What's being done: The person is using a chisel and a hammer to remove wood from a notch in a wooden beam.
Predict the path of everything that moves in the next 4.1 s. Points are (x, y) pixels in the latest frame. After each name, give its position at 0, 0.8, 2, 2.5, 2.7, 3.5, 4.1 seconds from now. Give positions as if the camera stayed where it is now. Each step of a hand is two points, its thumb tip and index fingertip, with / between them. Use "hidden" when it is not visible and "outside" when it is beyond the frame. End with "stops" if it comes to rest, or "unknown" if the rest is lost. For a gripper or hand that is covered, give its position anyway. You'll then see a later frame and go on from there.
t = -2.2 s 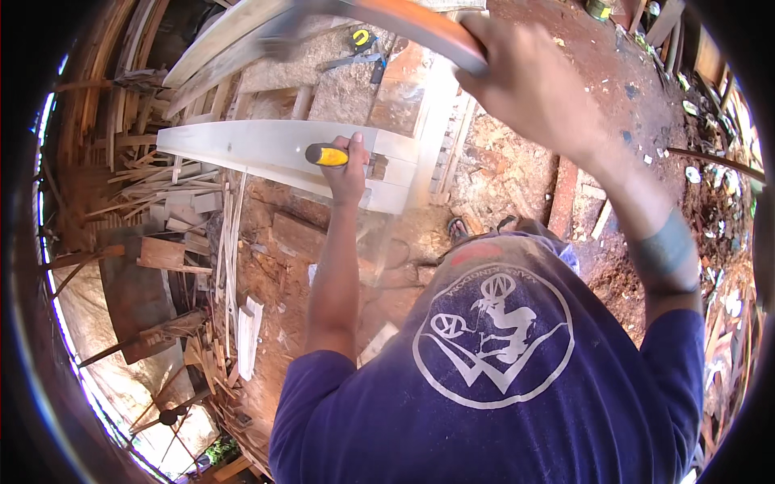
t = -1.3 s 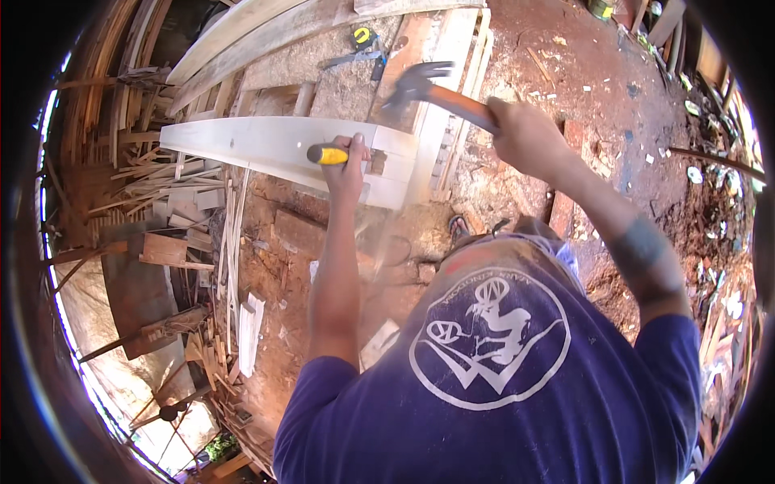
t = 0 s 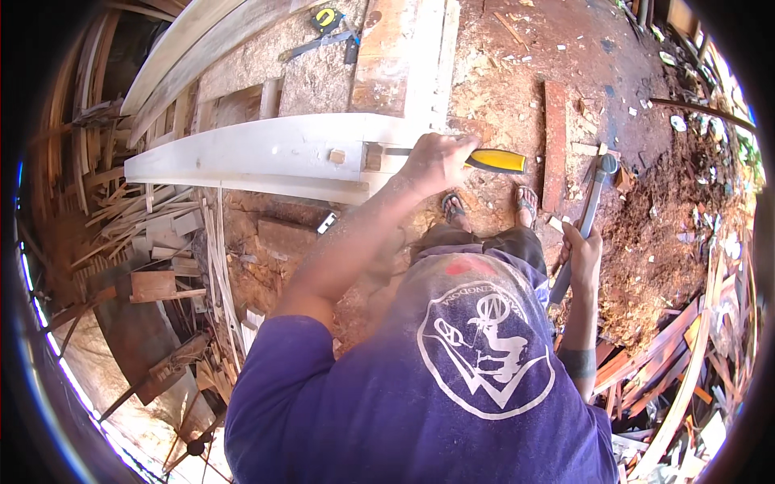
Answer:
chisel with yellow and black handle: (465, 157) (461, 157) (450, 166) (460, 177) (462, 178) (455, 173) (429, 145)
claw hammer with orange and grey handle: (587, 218) (626, 229) (581, 225) (603, 239) (648, 261) (517, 227) (536, 226)
left hand: (468, 165)/(471, 149) (467, 162)/(469, 149) (460, 162)/(454, 162) (462, 181)/(467, 168) (465, 183)/(468, 170) (464, 183)/(461, 171) (444, 160)/(436, 151)
right hand: (568, 223)/(571, 229) (598, 224)/(593, 228) (560, 231)/(562, 234) (578, 240)/(581, 242) (628, 247)/(630, 246) (526, 246)/(530, 243) (523, 247)/(531, 231)

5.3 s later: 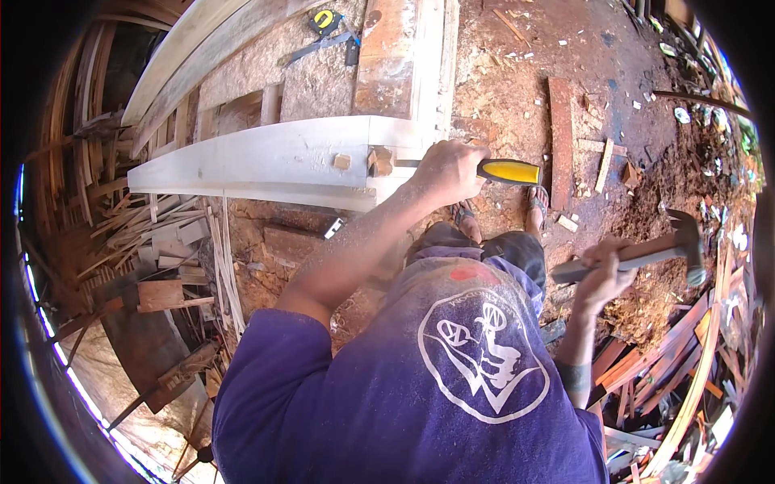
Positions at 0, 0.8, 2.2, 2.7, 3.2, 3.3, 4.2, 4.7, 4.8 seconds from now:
chisel with yellow and black handle: (477, 168) (471, 164) (327, 170) (293, 181) (346, 155) (330, 152) (334, 130) (337, 137) (334, 130)
claw hammer with orange and grey handle: (642, 254) (652, 246) (613, 153) (629, 126) (588, 117) (575, 115) (364, 97) (360, 104) (372, 46)
left hand: (480, 176)/(481, 163) (475, 171)/(472, 162) (349, 145)/(346, 165) (321, 158)/(315, 176) (366, 142)/(363, 153) (363, 138)/(358, 150) (357, 115)/(357, 133) (362, 125)/(358, 139) (369, 127)/(363, 140)
right hand: (602, 241)/(603, 241) (616, 233)/(612, 238) (596, 171)/(603, 175) (610, 143)/(619, 150) (576, 140)/(586, 141) (566, 141)/(575, 141) (430, 68)/(422, 52) (443, 82)/(431, 70) (461, 55)/(441, 40)

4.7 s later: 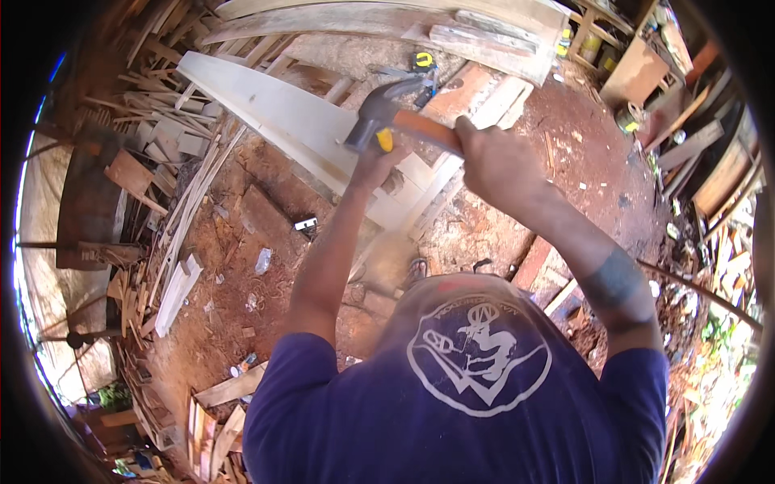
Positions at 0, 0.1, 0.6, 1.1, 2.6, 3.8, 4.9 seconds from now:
chisel with yellow and black handle: (385, 142) (387, 136) (348, 154) (375, 148) (371, 162) (380, 155) (378, 160)
claw hammer with orange and grey handle: (424, 128) (454, 101) (561, 161) (495, 122) (542, 144) (474, 130) (512, 56)
left hand: (406, 146)/(398, 152) (409, 150)/(399, 155) (377, 143)/(366, 164) (400, 145)/(389, 160) (397, 160)/(389, 173) (403, 161)/(396, 170) (401, 161)/(388, 174)
right hand: (478, 147)/(477, 137) (499, 139)/(494, 124) (545, 182)/(554, 183) (509, 160)/(518, 152) (534, 173)/(542, 169) (501, 172)/(502, 155) (488, 102)/(493, 72)

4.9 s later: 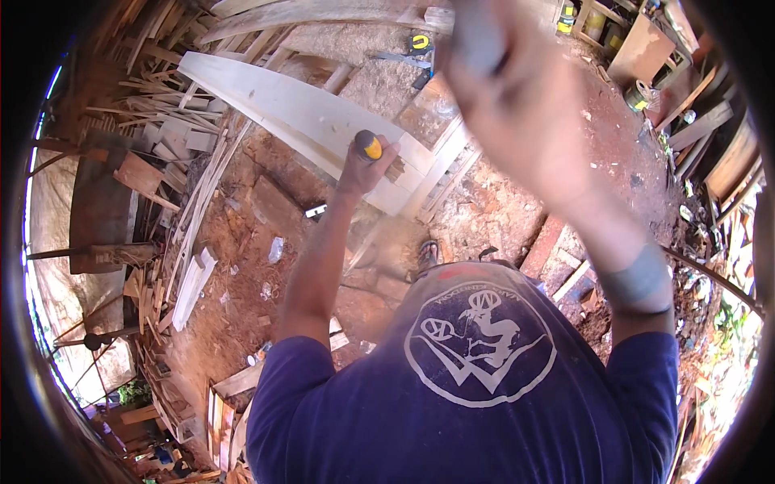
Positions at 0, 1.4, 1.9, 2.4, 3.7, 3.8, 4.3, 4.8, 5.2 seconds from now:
chisel with yellow and black handle: (372, 148) (358, 146) (364, 146) (362, 150) (447, 239) (437, 218) (346, 98) (452, 209) (453, 204)
claw hammer with orange and grey handle: (478, 30) (513, 134) (412, 136) (415, 128) (536, 190) (552, 216) (539, 284) (510, 291) (519, 303)
left hand: (394, 147)/(383, 161) (387, 144)/(374, 160) (390, 143)/(378, 157) (390, 148)/(381, 161) (464, 238)/(448, 234) (458, 220)/(441, 217) (373, 92)/(364, 115) (455, 212)/(458, 207) (460, 211)/(458, 201)
right hand: (457, 80)/(461, 49) (521, 171)/(525, 163) (455, 134)/(456, 124) (460, 152)/(459, 135) (520, 211)/(529, 215) (533, 230)/(540, 236) (521, 284)/(524, 293) (496, 285)/(492, 295) (506, 300)/(505, 307)

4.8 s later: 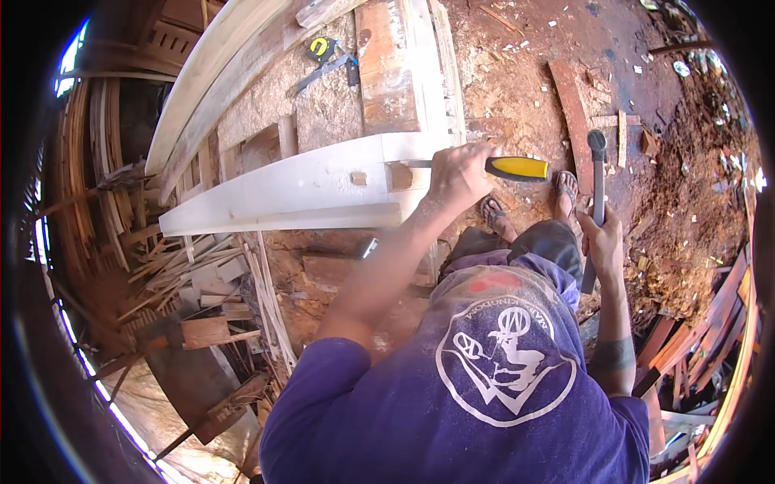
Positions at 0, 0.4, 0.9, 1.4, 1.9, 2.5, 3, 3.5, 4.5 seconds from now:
chisel with yellow and black handle: (487, 166) (483, 161) (476, 151) (473, 153) (474, 152) (380, 169) (487, 185) (486, 179) (480, 170)
claw hammer with orange and grey handle: (598, 203) (613, 207) (567, 200) (600, 189) (650, 199) (669, 210) (613, 196) (612, 202) (623, 205)
left hand: (492, 166)/(490, 159) (496, 161)/(485, 153) (487, 144)/(479, 143) (480, 146)/(475, 143) (475, 157)/(473, 148) (394, 153)/(395, 155) (502, 173)/(484, 181) (500, 165)/(483, 175) (489, 156)/(479, 161)
right hand: (582, 208)/(584, 219) (601, 214)/(603, 221) (568, 223)/(570, 221) (592, 218)/(593, 208) (617, 208)/(615, 215) (643, 207)/(647, 208) (591, 207)/(596, 211) (590, 212)/(595, 216) (606, 223)/(606, 223)

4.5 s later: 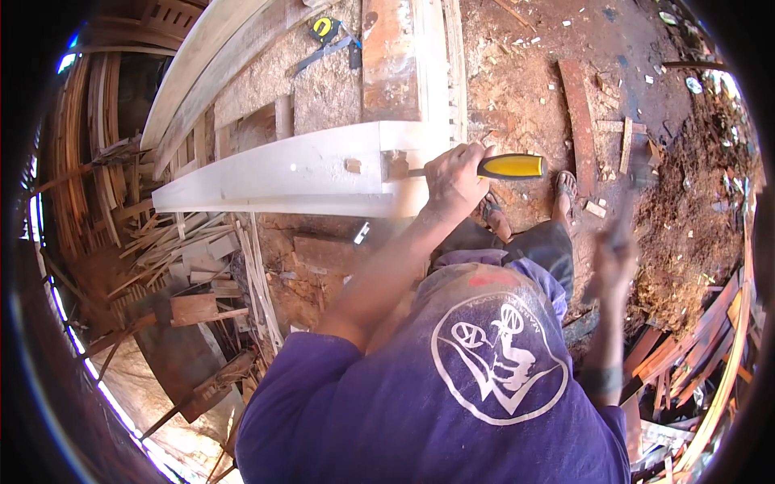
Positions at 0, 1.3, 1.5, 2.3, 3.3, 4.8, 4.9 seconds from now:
chisel with yellow and black handle: (480, 167) (402, 152) (220, 197) (352, 119) (313, 177) (492, 188) (492, 186)
claw hammer with orange and grey handle: (622, 218) (601, 202) (641, 215) (617, 208) (602, 150) (603, 221) (603, 221)
left hand: (490, 153)/(479, 157) (414, 145)/(410, 153) (232, 160)/(242, 175) (384, 113)/(368, 131) (322, 151)/(332, 172) (496, 199)/(502, 173) (496, 197)/(502, 172)
right hand: (604, 233)/(604, 234) (579, 223)/(582, 221) (614, 220)/(618, 224) (595, 215)/(601, 222) (586, 176)/(590, 180) (582, 231)/(588, 239) (582, 230)/(588, 238)

